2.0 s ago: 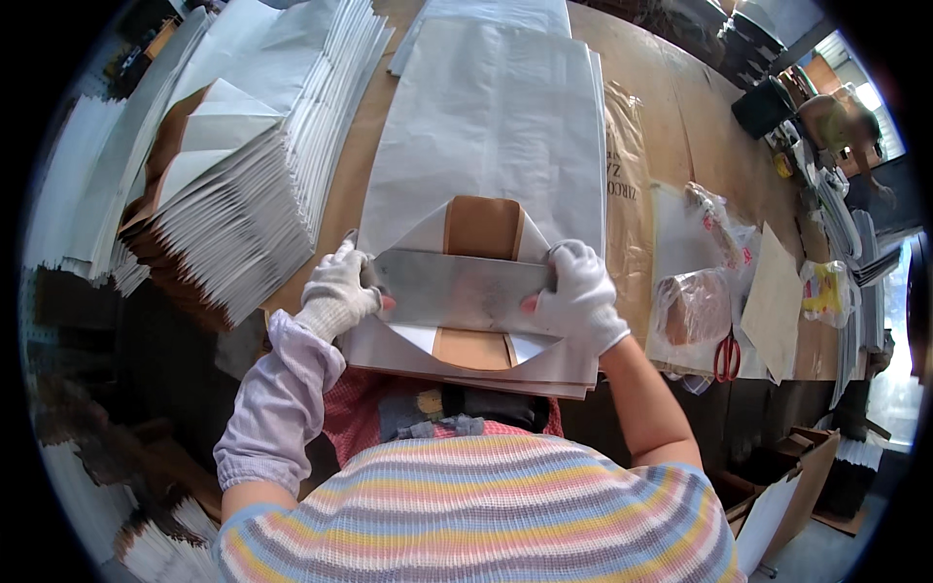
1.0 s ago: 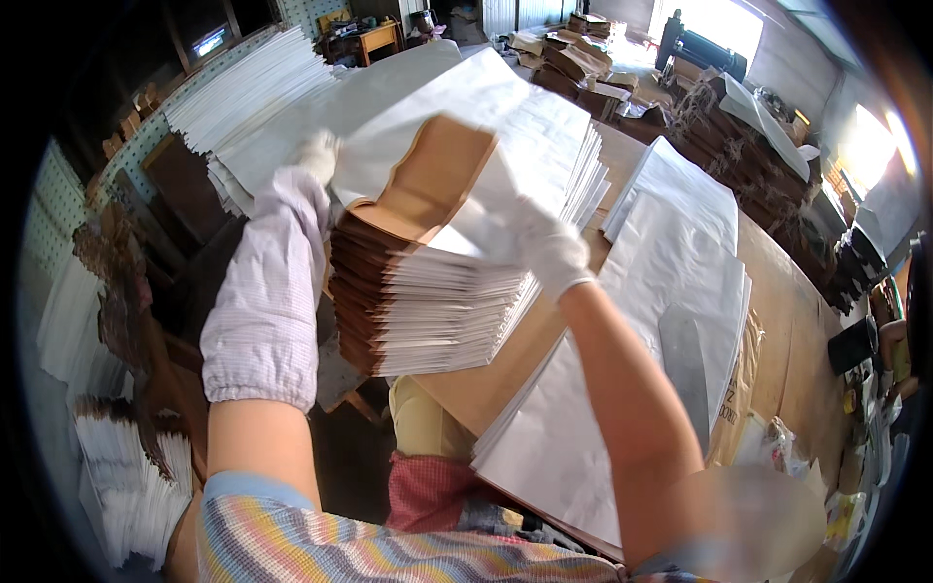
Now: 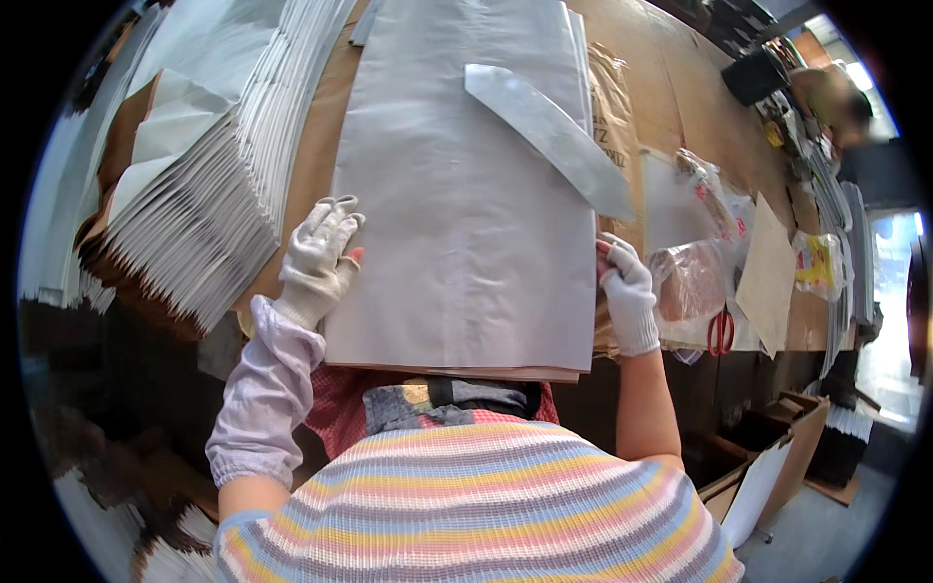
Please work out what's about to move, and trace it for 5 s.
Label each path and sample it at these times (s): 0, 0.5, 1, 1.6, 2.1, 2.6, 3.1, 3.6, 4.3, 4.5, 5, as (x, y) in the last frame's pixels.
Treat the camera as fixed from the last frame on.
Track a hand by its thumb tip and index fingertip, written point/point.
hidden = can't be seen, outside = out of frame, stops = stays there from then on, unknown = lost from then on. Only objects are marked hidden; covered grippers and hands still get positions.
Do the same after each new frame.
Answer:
white paper bag with brown lining: (466, 168) (458, 177) (451, 157) (456, 161) (455, 161) (458, 167) (458, 160) (459, 153) (483, 159) (494, 161) (475, 180)
left hand: (354, 254)/(356, 220) (332, 262)/(338, 238) (335, 232)/(326, 245) (336, 223)/(325, 239) (376, 224)/(366, 181) (374, 260)/(357, 189) (375, 258)/(351, 185) (405, 269)/(391, 188) (391, 210)/(393, 197) (412, 177)/(432, 156) (505, 332)/(520, 299)
right hand: (593, 261)/(593, 242) (571, 277)/(575, 274) (576, 243)/(578, 242) (582, 260)/(591, 256) (496, 249)/(505, 194) (535, 259)/(561, 198) (534, 260)/(562, 195) (502, 314)/(532, 247) (459, 320)/(461, 315) (465, 378)/(464, 341) (637, 268)/(577, 228)

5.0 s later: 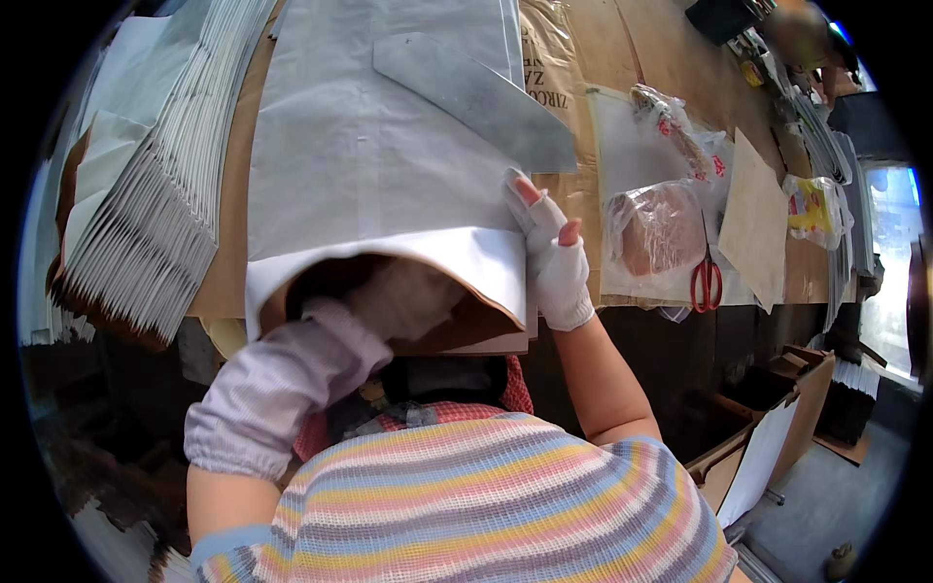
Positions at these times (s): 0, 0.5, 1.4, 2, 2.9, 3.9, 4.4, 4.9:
flat metal plate: (478, 98) (478, 98) (478, 98) (478, 98) (466, 80) (358, 248) (382, 239) (381, 245)
white paper bag with brown lining: (386, 146) (392, 154) (370, 160) (369, 165) (364, 140) (350, 152) (391, 128) (389, 138)
left hand: (449, 303)/(463, 267) (389, 216)/(390, 162) (256, 265)/(283, 218) (329, 278)/(311, 219) (379, 255)/(346, 188) (325, 308)/(314, 267) (310, 311)/(312, 267) (310, 321)/(311, 274)
right hand: (582, 217)/(514, 181) (461, 240)/(481, 176) (409, 227)/(423, 164) (411, 224)/(426, 161) (548, 103)/(540, 87) (444, 194)/(429, 187) (390, 274)/(384, 209) (390, 273)/(386, 217)

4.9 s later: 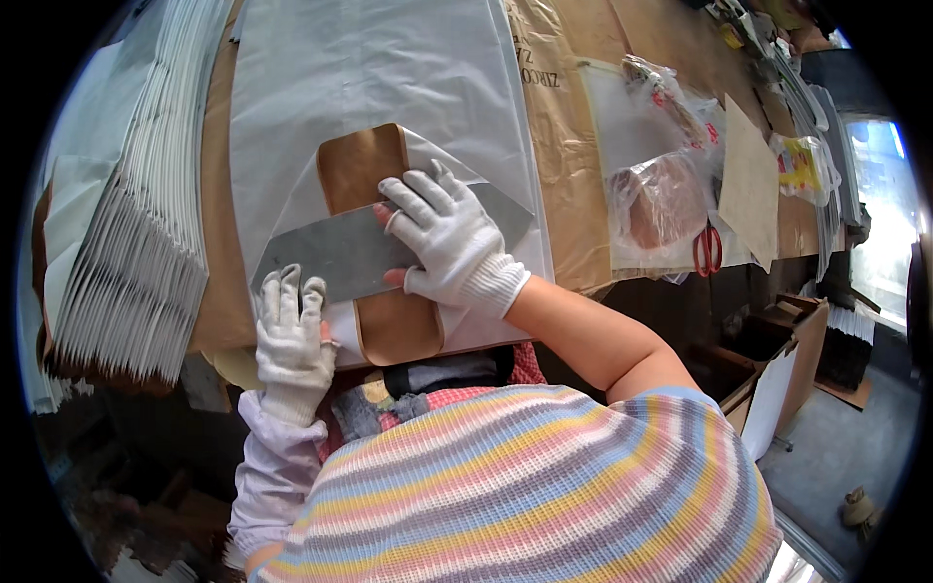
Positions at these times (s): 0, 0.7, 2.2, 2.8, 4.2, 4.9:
flat metal plate: (388, 245) (382, 202) (477, 74) stops
white paper bag with brown lining: (379, 128) (367, 124) (354, 90) (88, 156) (97, 127) (97, 127)
white paper bag with brown lining: hidden hidden hidden (326, 85) (382, 146) (374, 121)
left hand: (318, 331)/(313, 283) (331, 272)/(307, 243) (254, 247)/(253, 237) (59, 284)/(60, 286) (278, 251)/(280, 226) (264, 222)/(257, 240)
right hand: (398, 270)/(386, 212) (458, 240)/(471, 205) (518, 215)/(515, 194) (152, 176)/(145, 170) (521, 229)/(527, 232) (525, 188)/(533, 191)

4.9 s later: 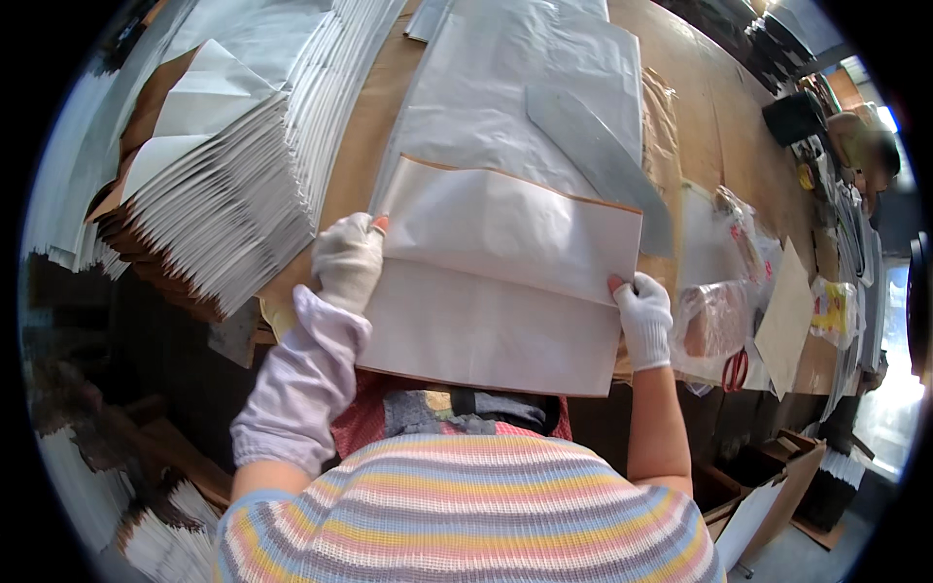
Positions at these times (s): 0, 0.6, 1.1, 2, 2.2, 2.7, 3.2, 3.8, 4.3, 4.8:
white paper bag with brown lining: (513, 175) (516, 181) (516, 183) (520, 174) (524, 173) (544, 181) (540, 206) (515, 200) (521, 196) (509, 199)
left hand: (383, 218)/(367, 230) (385, 215)/(368, 222) (421, 260)/(425, 189) (449, 269)/(466, 188) (462, 233)/(464, 173) (461, 206)/(477, 178) (463, 354)/(480, 307) (517, 284)/(530, 249) (498, 218)/(502, 189) (430, 287)/(426, 224)
right hand: (612, 280)/(616, 284) (556, 273)/(571, 225) (553, 281)/(583, 224) (505, 291)/(531, 250) (503, 297)/(517, 277) (491, 327)/(495, 318) (665, 334)/(621, 283) (566, 308)/(589, 262) (558, 313)/(577, 264) (533, 282)/(558, 232)

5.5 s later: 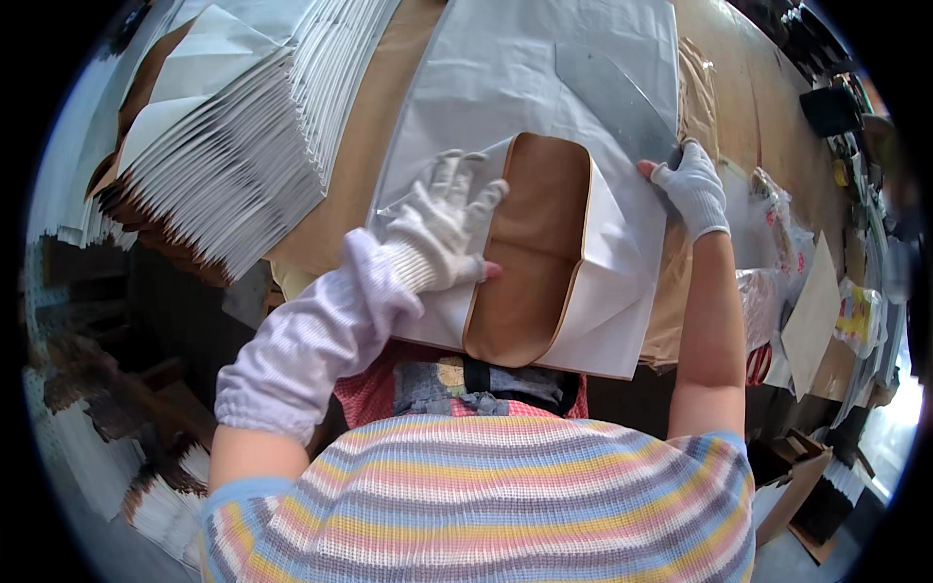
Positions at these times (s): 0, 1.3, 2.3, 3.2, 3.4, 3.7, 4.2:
flat metal plate: (621, 112) (492, 239) (506, 232) (515, 246) (511, 240) (586, 152) hidden
white paper bag with brown lining: (532, 146) (533, 151) (535, 152) (542, 133) (544, 121) (549, 121) (442, 28)
left hand: (490, 269)/(491, 179) (430, 285)/(435, 240) (446, 255)/(445, 248) (494, 275)/(521, 217) (428, 217)/(418, 179) (395, 210)/(388, 201) (263, 23)/(276, 14)
right hand: (656, 160)/(685, 146) (562, 241)/(561, 210) (576, 291)/(591, 280) (542, 287)/(550, 233) (593, 257)/(613, 234) (649, 198)/(663, 184) (583, 188)/(573, 173)

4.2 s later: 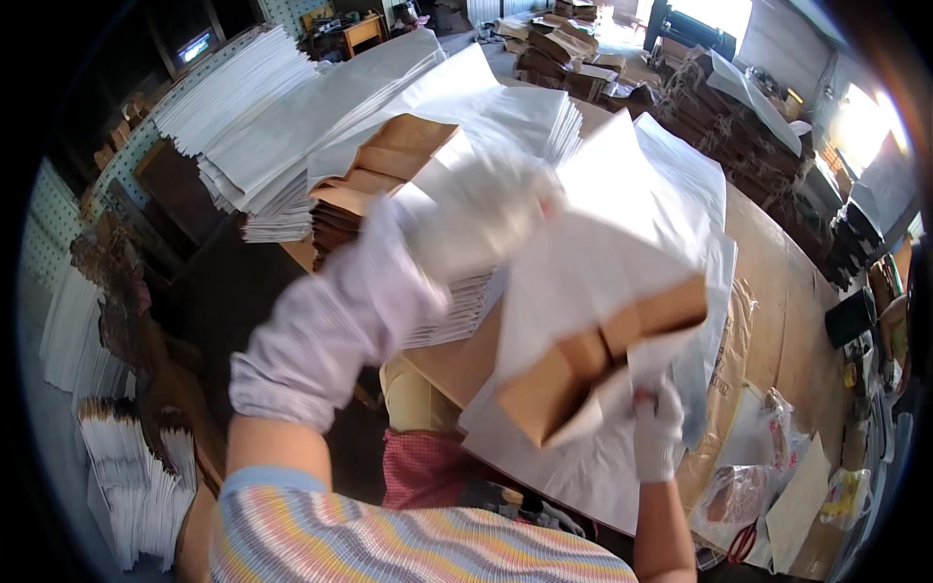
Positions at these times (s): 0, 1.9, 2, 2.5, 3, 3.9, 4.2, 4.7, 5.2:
white paper bag with brown lining: (605, 262) (492, 158) stops
white paper bag with brown lining: (620, 401) (617, 360) (619, 354) (621, 346) (620, 349) (635, 345) (647, 353) (658, 360) (631, 367)
left hand: (522, 204)/(533, 204) (501, 382)/(510, 373) (507, 363)/(498, 368) (515, 348)/(500, 352) (526, 348)/(512, 339) (600, 371)/(601, 322) (581, 410)/(605, 354) (597, 351)/(620, 334) (589, 485)/(621, 467)
right hand: (644, 393)/(641, 382) (657, 470)/(660, 463) (666, 458)/(667, 455) (669, 447)/(676, 444) (620, 429)/(642, 391) (650, 462)/(679, 431) (615, 462)/(649, 428) (620, 501)/(640, 473) (709, 474)/(679, 429)

